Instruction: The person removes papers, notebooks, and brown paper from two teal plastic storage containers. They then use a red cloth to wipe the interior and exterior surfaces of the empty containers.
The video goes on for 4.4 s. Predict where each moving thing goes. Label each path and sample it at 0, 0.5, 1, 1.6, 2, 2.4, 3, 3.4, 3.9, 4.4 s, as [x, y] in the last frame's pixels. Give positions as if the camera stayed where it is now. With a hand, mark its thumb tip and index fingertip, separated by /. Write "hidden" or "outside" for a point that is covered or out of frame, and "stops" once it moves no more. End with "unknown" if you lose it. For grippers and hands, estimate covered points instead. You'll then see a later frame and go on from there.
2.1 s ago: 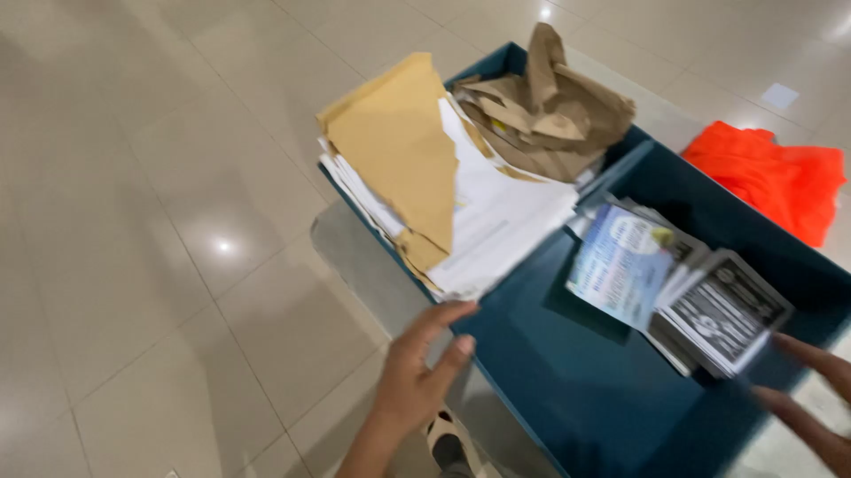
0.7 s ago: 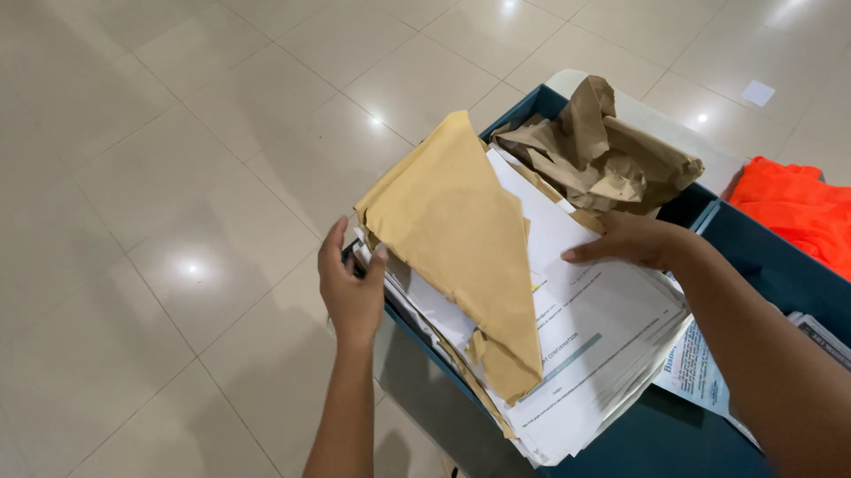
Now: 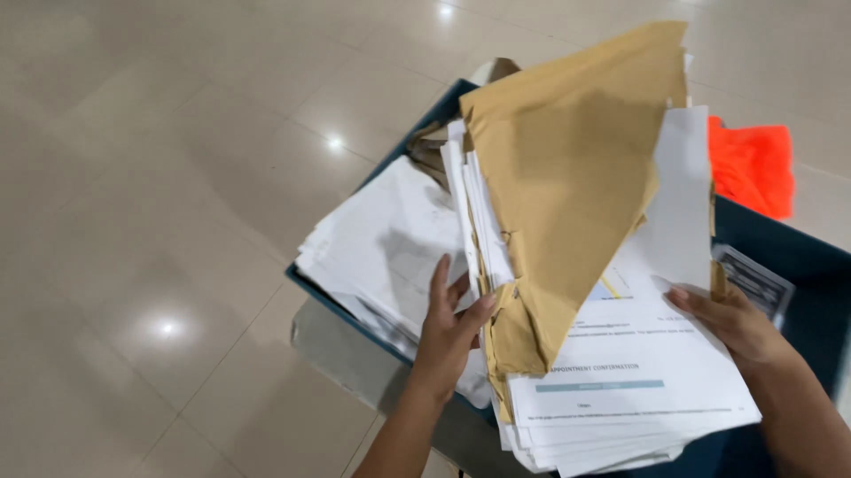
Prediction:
paper stack in torn manila envelope: [598, 259] outside [826, 279] [816, 267] stops
paper stack with floor plan sketch: [386, 252] [386, 252] [386, 252] [386, 252] [386, 252] [375, 282] [450, 213] [600, 259] outside [811, 281]
left hand: [482, 295]/[443, 259] [756, 287]/[737, 243] [727, 280]/[701, 239] outside [368, 320]/[345, 300] [318, 294]/[298, 274] [328, 273]/[304, 255] [523, 264]/[508, 241] [786, 261]/[754, 214] [751, 304]/[731, 254]
right hand: [673, 294]/[663, 286] outside [824, 323]/outside [798, 287]/[799, 254] [453, 248]/[447, 235] [393, 235]/[421, 207] [515, 193]/[511, 160] [683, 277]/[667, 240] outside [811, 329]/[840, 286]

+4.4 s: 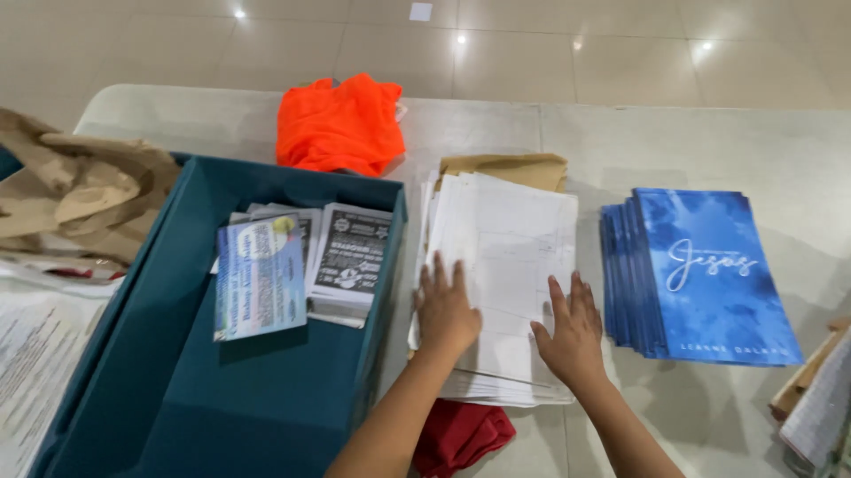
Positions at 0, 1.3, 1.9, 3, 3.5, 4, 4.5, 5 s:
paper stack with floor plan sketch: [503, 281] hidden hidden [371, 335] hidden hidden hidden hidden
paper stack with laminated certificate: [37, 378] [116, 355] [52, 354] [142, 312] [519, 269] [507, 280] [464, 294] [464, 294]
thick document stack with binder clip: hidden hidden hidden [44, 352] [44, 352] [44, 352] [44, 352] [97, 344]
left hand: [471, 307]/[453, 257] [78, 359]/[48, 321] outside [94, 337]/[137, 288] [455, 252]/[465, 253] [473, 297]/[447, 251] [176, 362]/[168, 331] [37, 440]/[47, 442]
right hand: [535, 321]/[552, 276] [111, 308]/[159, 260] [72, 305]/[110, 274] [316, 300]/[348, 209] [563, 286]/[596, 265] [530, 309]/[584, 275] [280, 323]/[277, 279] [142, 297]/[165, 270]

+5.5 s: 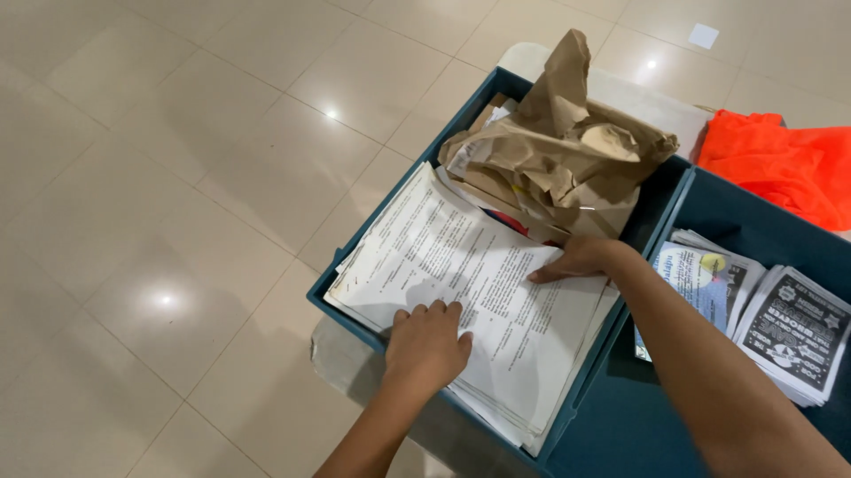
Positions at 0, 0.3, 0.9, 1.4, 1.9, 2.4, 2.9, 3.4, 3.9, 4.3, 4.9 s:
thick document stack with binder clip: [472, 299] [467, 295] [468, 290] [517, 296] [520, 358] [516, 357] [843, 412] outside outside outside outside
left hand: [467, 340]/[453, 322] [467, 311]/[457, 289] [456, 294]/[444, 270] [454, 312]/[495, 297] [488, 390]/[463, 361] [501, 398]/[458, 342] outside outside outside/[812, 357] outside/[839, 339] outside
right hand: [531, 283]/[560, 264] [535, 279]/[550, 259] [504, 285]/[522, 243] [603, 409]/[559, 347] [547, 463]/[512, 455] [639, 300]/[625, 311] outside outside outside outside outside

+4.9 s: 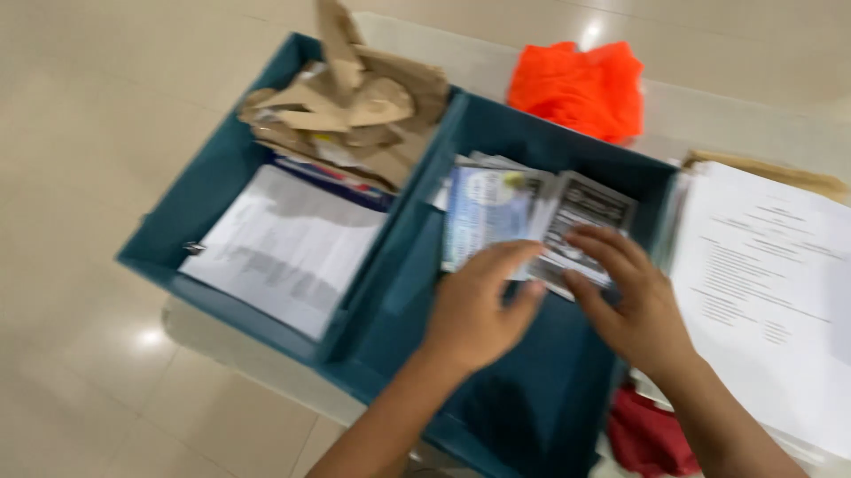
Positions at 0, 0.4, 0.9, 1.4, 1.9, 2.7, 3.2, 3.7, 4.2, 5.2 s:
document bundle with red paper clip: [286, 250] [312, 257] [308, 259] [311, 258] [319, 268] [342, 275] [358, 286] [292, 257] [259, 252] [578, 319]
left hand: [535, 285]/[534, 246] [250, 261]/[251, 225] [224, 237]/[222, 198] [233, 229]/[222, 200] [316, 250]/[295, 178] [329, 246]/[332, 201] [324, 249]/[325, 204] [272, 231]/[270, 188] [233, 216]/[238, 175] [313, 259]/[419, 254]
right hand: [568, 274]/[567, 235] [351, 239]/[373, 225] [365, 240]/[398, 205] [376, 233]/[403, 222] [353, 185]/[359, 202] [381, 247]/[393, 233] [369, 219]/[372, 210] [290, 192]/[315, 197] [343, 235]/[367, 217] [712, 345]/[764, 266]

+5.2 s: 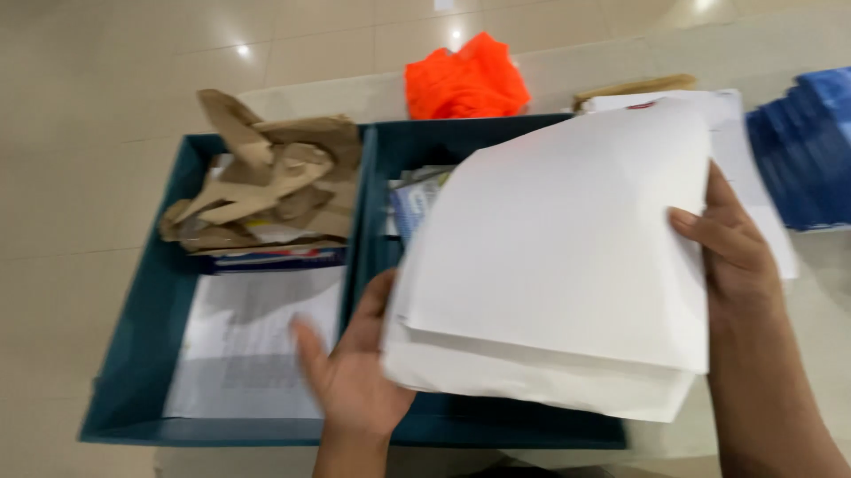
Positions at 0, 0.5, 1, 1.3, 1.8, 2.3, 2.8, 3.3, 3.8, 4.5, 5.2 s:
document bundle with red paper clip: [558, 259] [721, 165] [643, 205] [654, 189] stops
thin bundle of printed sheets: [255, 348] [255, 348] [255, 348] [255, 348] [255, 348] [301, 336] [297, 339] [249, 323] [286, 336] [303, 322] [256, 339]
left hand: [310, 313]/[402, 266] [674, 197]/[644, 153] [619, 230]/[587, 195] [694, 243]/[671, 204] [264, 295]/[247, 276] [259, 311]/[225, 292] [271, 301]/[232, 274] [270, 323]/[285, 307] [207, 360]/[208, 350] [100, 377]/[96, 360] [129, 387]/[74, 362]
right hand: [667, 222]/[671, 146] outside [719, 204]/[736, 184] [733, 189]/[760, 143] [404, 254]/[391, 234] [369, 272]/[370, 261] [348, 275]/[347, 259] [291, 248]/[294, 231] [242, 348]/[214, 342] [214, 387]/[210, 384] [183, 360]/[183, 357]

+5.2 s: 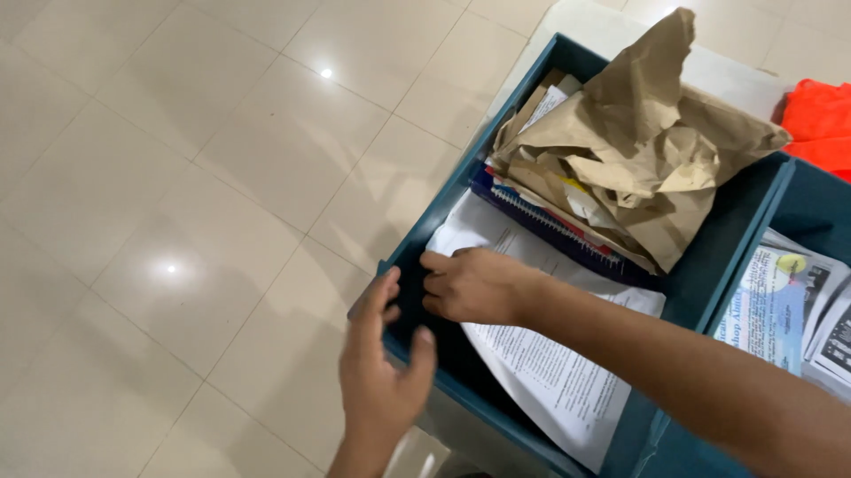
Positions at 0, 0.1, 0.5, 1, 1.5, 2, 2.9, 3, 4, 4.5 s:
thin bundle of printed sheets: [545, 339] [546, 349] [674, 205] outside outside outside outside outside outside hidden
left hand: [431, 329]/[390, 268] [487, 358]/[411, 274] [666, 381]/[662, 287] outside outside outside outside outside [559, 244]/[535, 227] [528, 211]/[535, 211]
right hand: [449, 305]/[449, 301] [468, 296]/[466, 290] [774, 428]/outside outside outside outside outside outside outside [638, 242]/[663, 204]

